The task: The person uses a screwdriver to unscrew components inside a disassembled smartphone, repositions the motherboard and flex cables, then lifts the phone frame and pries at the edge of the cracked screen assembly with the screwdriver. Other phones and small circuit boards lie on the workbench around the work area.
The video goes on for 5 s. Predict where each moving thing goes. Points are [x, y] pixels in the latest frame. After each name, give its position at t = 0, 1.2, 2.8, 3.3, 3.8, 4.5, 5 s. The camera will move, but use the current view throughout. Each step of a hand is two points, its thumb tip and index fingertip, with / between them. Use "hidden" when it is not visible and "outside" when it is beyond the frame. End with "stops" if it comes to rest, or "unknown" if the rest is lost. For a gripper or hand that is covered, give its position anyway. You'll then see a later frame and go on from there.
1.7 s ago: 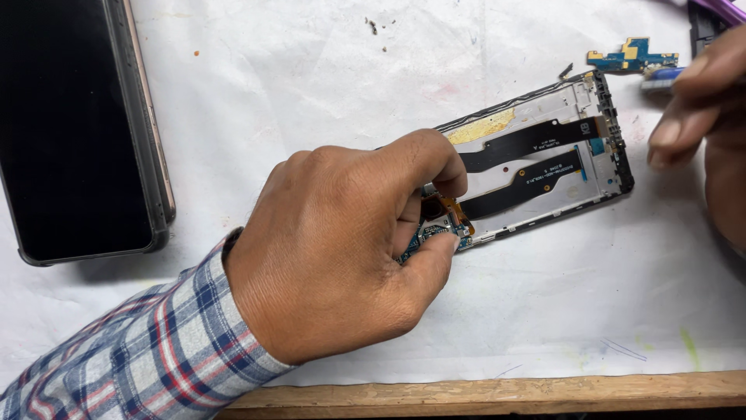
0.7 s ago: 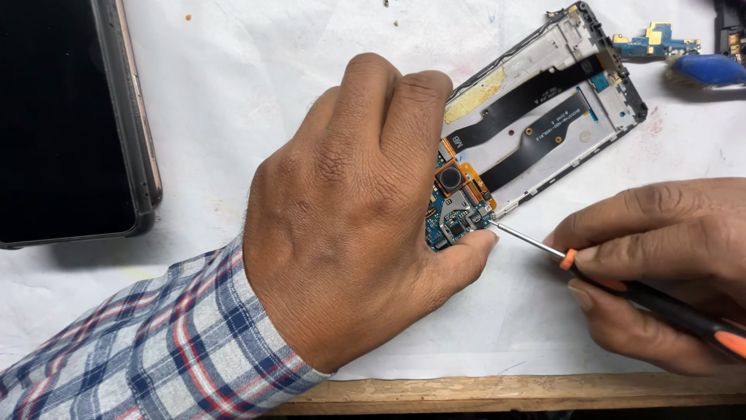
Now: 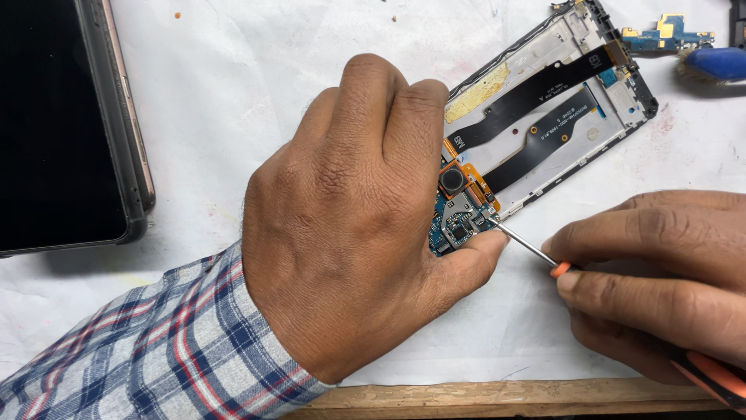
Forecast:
disassembled smartphone with cracked screen: [519, 132] [518, 129] [581, 157] [581, 157] [538, 155] [526, 149] [539, 150]
black and orange screwdriver: [641, 327] [572, 304] [725, 365] outside outside [576, 345] outside
left hand: [496, 245]/[432, 93] [495, 245]/[442, 93] outside outside [528, 241]/[510, 77] [485, 277]/[463, 115] [483, 324]/[482, 211]
right hand: [586, 334]/[556, 279] [553, 321]/[534, 294] [692, 386]/[671, 326] [674, 385]/[705, 341] [639, 315]/[669, 268] [592, 319]/[577, 284] [646, 238]/[634, 204]

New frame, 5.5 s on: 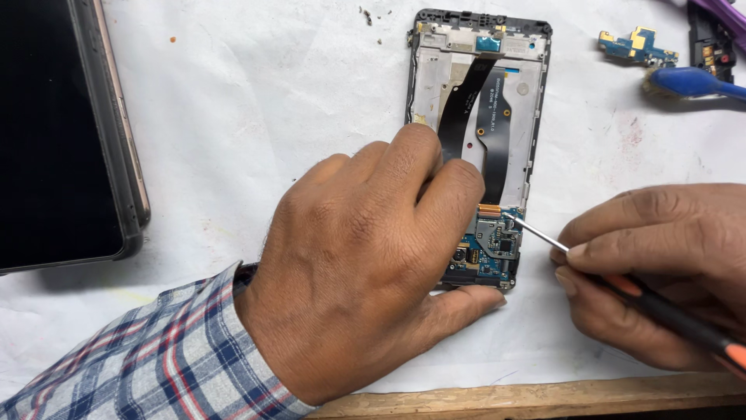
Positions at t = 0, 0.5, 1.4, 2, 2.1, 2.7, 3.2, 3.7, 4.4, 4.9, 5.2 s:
black and orange screwdriver: [647, 301] [638, 318] [631, 323] [627, 341] [626, 333] [623, 344] [653, 192] [631, 175] [627, 158] [614, 149] [635, 154]
left hand: [491, 310]/[461, 199] [494, 309]/[472, 206] [495, 306]/[470, 208] [500, 305]/[468, 219] [500, 306]/[469, 218] [500, 308]/[469, 218] [493, 313]/[472, 215] [491, 308]/[465, 216] [492, 304]/[466, 211] [490, 302]/[464, 210] [483, 305]/[458, 219]
right hand: [584, 268]/[571, 256] [539, 284]/[561, 254] [534, 294]/[553, 262] [524, 300]/[544, 270] [524, 295]/[545, 265] [519, 289]/[529, 260] [612, 207]/[593, 197] [582, 189]/[573, 184] [567, 174]/[565, 178] [553, 169]/[558, 182] [587, 162]/[572, 168]

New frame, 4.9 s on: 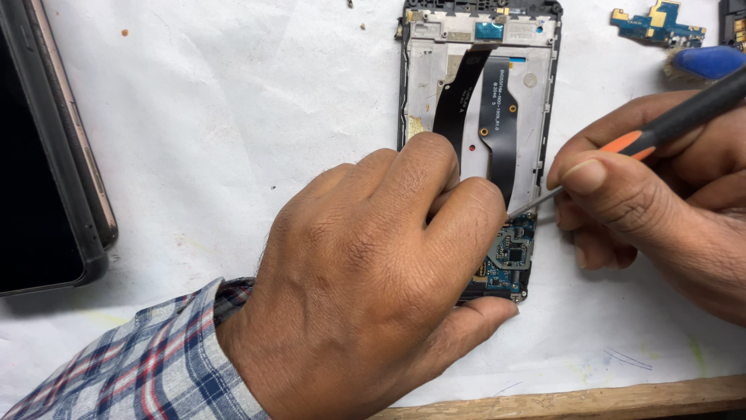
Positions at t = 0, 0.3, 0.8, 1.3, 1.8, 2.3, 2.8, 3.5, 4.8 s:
disassembled smartphone with cracked screen: [477, 147] [478, 147] [485, 158] [487, 183] [532, 182] [531, 191] [530, 192] [541, 201] [537, 218]
black and orange screwdriver: [641, 142] [668, 150] [742, 158] [741, 150] [570, 270] [557, 256] [564, 271] [712, 255] hidden
left hand: [508, 322]/[479, 223] [500, 325]/[471, 233] [458, 333]/[446, 252] [494, 327]/[436, 208] [489, 285]/[511, 186] [478, 298]/[512, 209] [512, 293]/[506, 194] [474, 295]/[506, 196] [473, 316]/[490, 140]
right hand: [573, 167]/[575, 178] [615, 161]/[592, 163] [711, 160]/[658, 165] [638, 167]/[617, 157] [547, 264]/[528, 180] [555, 289]/[528, 205] [545, 274]/[531, 211] [606, 221]/[620, 146] [670, 194]/[676, 148]

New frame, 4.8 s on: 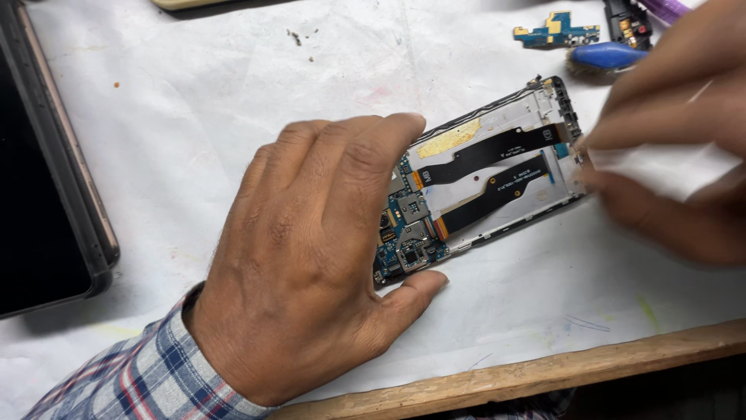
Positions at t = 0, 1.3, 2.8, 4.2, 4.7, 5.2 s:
disassembled smartphone with cracked screen: [469, 187] [522, 143] [531, 170] [576, 68] [556, 117] [574, 146]
left hand: [435, 284]/[413, 123] [403, 197]/[370, 123] [365, 135]/[393, 69] [453, 179]/[468, 128] [438, 95]/[469, 68] [449, 135]/[440, 13]
right hand: [608, 164]/[605, 122] [573, 174]/[590, 132] [599, 95]/[545, 113] [645, 56]/[574, 85] [660, 40]/[601, 100] [643, 47]/[641, 128]

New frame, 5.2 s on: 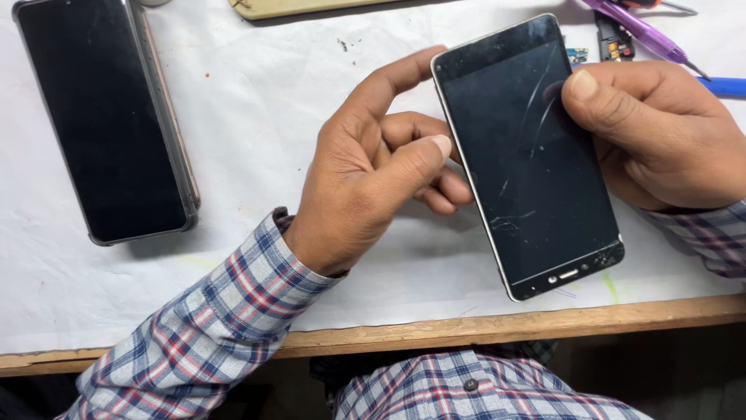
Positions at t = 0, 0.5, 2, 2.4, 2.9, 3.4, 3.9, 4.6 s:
disassembled smartphone with cracked screen: [527, 157] [528, 171] [516, 173] [518, 174] [516, 175] [526, 176] [535, 194] [505, 169]
left hand: [433, 145]/[437, 57] [440, 148]/[443, 49] [435, 150]/[443, 60] [420, 133]/[443, 71] [410, 112]/[445, 94] [415, 122]/[442, 138] [409, 121]/[424, 112] [389, 101]/[408, 103]
right hand: [588, 87]/[585, 146] [577, 98]/[538, 144] [557, 109]/[514, 133] [558, 113]/[511, 128] [563, 125]/[511, 129] [566, 118]/[533, 139] [548, 116]/[520, 140] [574, 109]/[537, 120]

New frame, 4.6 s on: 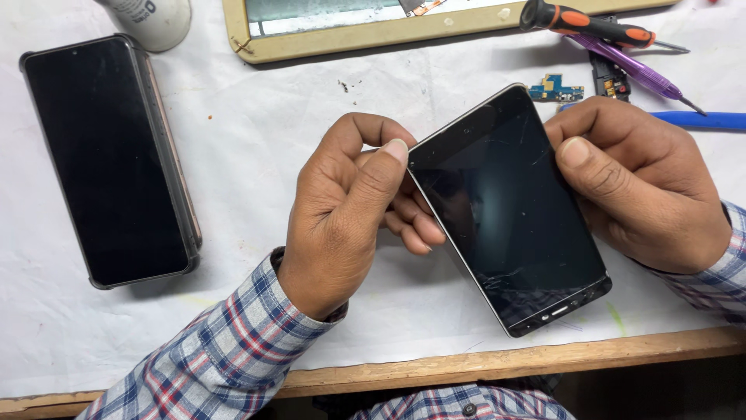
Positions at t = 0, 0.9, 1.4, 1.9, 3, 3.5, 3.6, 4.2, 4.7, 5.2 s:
disassembled smartphone with cracked screen: [508, 210] [499, 211] [503, 206] [505, 213] [504, 217] [497, 213] [496, 215] [492, 187] [471, 161] [435, 190]
left hand: [391, 149]/[410, 146] [383, 138]/[420, 142] [407, 160]/[416, 126] [413, 162]/[421, 128] [414, 182]/[417, 108] [409, 194]/[410, 122] [407, 191]/[410, 123] [439, 186]/[437, 142] [406, 172]/[422, 144] [368, 148]/[393, 167]
right hand: [575, 149]/[538, 158] [570, 162]/[532, 159] [571, 150]/[532, 153] [572, 151]/[535, 161] [554, 149]/[514, 146] [551, 153]/[520, 151] [553, 156]/[521, 153] [575, 172]/[553, 155] [623, 134]/[601, 117] [690, 33]/[705, 46]

